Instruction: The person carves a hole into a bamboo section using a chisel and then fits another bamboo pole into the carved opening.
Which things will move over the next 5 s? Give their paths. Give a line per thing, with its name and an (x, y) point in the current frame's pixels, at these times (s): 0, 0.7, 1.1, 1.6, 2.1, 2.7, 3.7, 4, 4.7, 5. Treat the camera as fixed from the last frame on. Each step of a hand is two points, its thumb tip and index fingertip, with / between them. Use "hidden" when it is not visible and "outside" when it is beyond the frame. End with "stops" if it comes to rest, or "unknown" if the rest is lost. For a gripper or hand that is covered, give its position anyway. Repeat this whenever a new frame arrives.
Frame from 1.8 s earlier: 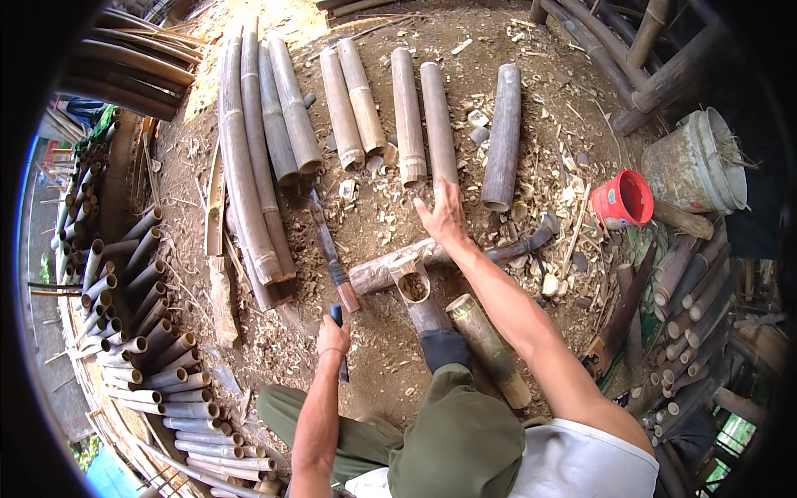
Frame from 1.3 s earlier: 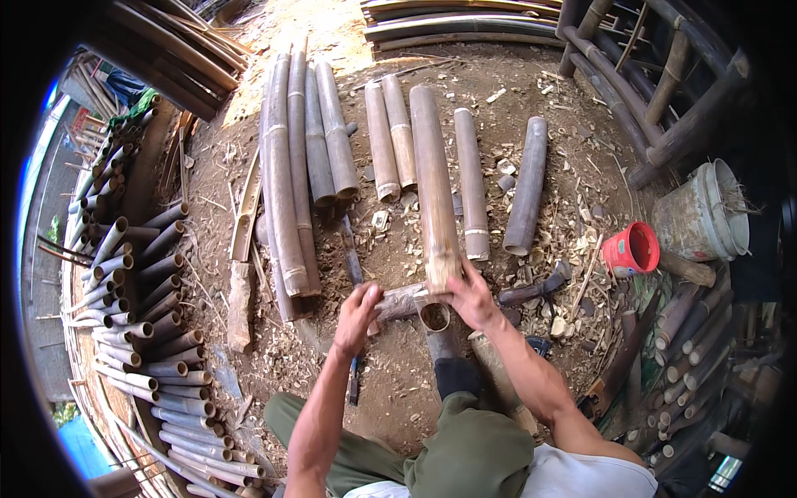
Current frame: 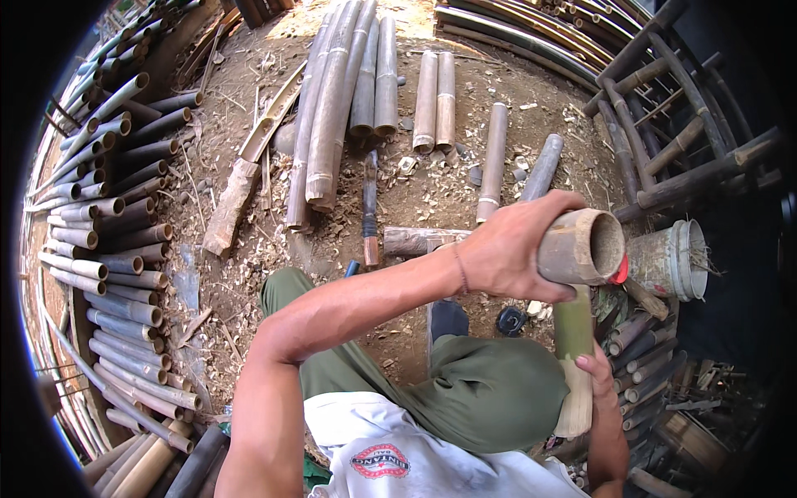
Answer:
green bamboo mallet: (574, 342) (721, 335) (702, 333) (670, 307) (566, 365) (477, 344) stops
brown bamboo pole: (567, 247) (522, 257) (518, 262) (516, 264) (546, 277) (477, 266) (436, 167) (458, 175) stops
curved carving knife with dark handle: (518, 268) (518, 268) (518, 268) (518, 268) (518, 268) (518, 268) (504, 269) (547, 286) (466, 283) (450, 300)
left hand: (567, 292)/(584, 208) (577, 302)/(602, 233) (575, 304)/(588, 230) (573, 305)/(582, 227) (497, 297)/(518, 241) (449, 262)/(442, 224) (446, 168)/(414, 144) (433, 242)/(421, 239) (460, 277)/(473, 283) (450, 287)/(457, 309)
right hand: (583, 355)/(571, 327) (659, 421)/(705, 335) (644, 420)/(676, 344) (599, 414)/(664, 348) (543, 388)/(575, 357) (461, 304)/(495, 230) (505, 262)/(519, 275) (545, 274)/(545, 271) (483, 286)/(478, 282) (461, 304)/(459, 302)

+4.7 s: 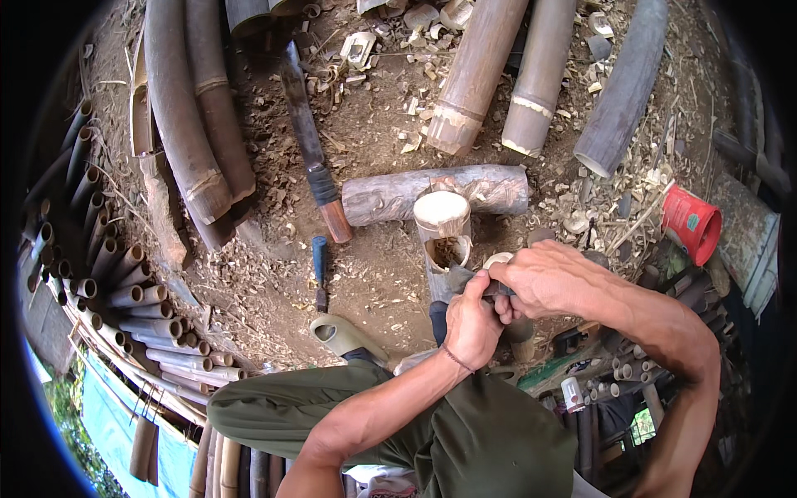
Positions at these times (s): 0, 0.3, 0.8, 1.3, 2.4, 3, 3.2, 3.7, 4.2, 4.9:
curved carving knife with dark handle: (488, 285) (463, 299) (452, 296) (481, 299) (449, 300) (469, 291) (498, 284) (464, 304) (451, 298) (403, 307)
left hand: (480, 269)/(500, 284) (465, 282)/(472, 319) (455, 278)/(453, 317) (472, 278)/(499, 293) (444, 277)/(442, 312) (469, 274)/(483, 293) (480, 265)/(511, 273) (457, 283)/(464, 314) (446, 267)/(441, 310) (349, 331)/(357, 306)
right hand: (513, 300)/(509, 283) (476, 320)/(476, 305) (456, 323)/(460, 293) (503, 320)/(497, 295) (438, 318)/(447, 301) (484, 318)/(485, 291) (517, 298)/(511, 279) (459, 317)/(461, 308) (439, 311)/(444, 298) (434, 298)/(403, 295)

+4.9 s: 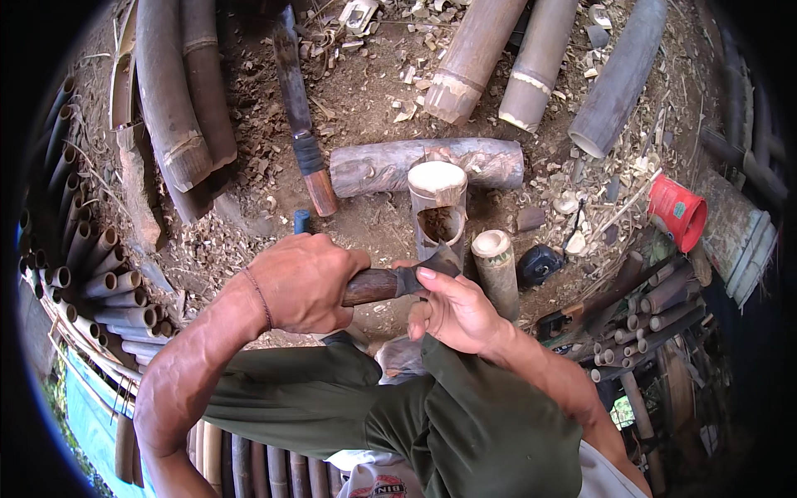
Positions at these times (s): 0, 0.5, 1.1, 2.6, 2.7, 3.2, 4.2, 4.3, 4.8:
green bamboo mallet: (497, 274) (497, 274) (497, 274) (506, 240) (518, 250) outside outside outside outside
brown bamboo pole: (477, 52) (477, 52) (477, 52) (704, 251) (682, 297) (536, 453) (550, 389) stops
curved carving knife with dark handle: (396, 281) (452, 291) (517, 284) (589, 224) stops
left hand: (337, 308)/(345, 282) (451, 338)/(437, 307) (457, 301)/(445, 242) (594, 416)/(651, 351) (581, 414)/(632, 379) unknown
right hand: (429, 272)/(394, 270) (449, 271)/(442, 274) (529, 264)/(519, 269) (489, 285)/(527, 261) (498, 295)/(532, 266) unknown

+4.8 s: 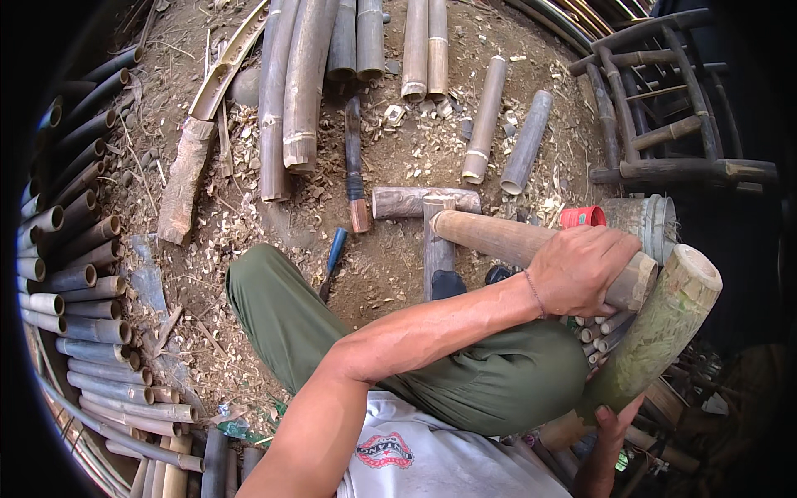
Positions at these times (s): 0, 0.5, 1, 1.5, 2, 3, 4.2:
green bamboo mallet: (641, 349) (632, 345) (583, 347) (501, 402) (490, 386) (516, 356) (516, 356)
brown bamboo pole: (538, 249) (536, 248) (559, 244) (490, 208) (502, 207) (513, 206) (513, 206)
left hand: (608, 306)/(638, 248) (606, 299)/(633, 248) (583, 288)/(619, 228) (523, 245)/(514, 205) (507, 365)/(517, 340) (434, 230)/(450, 201) (467, 308)/(408, 295)
right hand: (604, 410)/(632, 356) (600, 419)/(617, 359) (546, 377)/(581, 350) (473, 374)/(497, 364) (475, 364)/(499, 354) (561, 435)/(573, 423) (579, 369)/(577, 364)

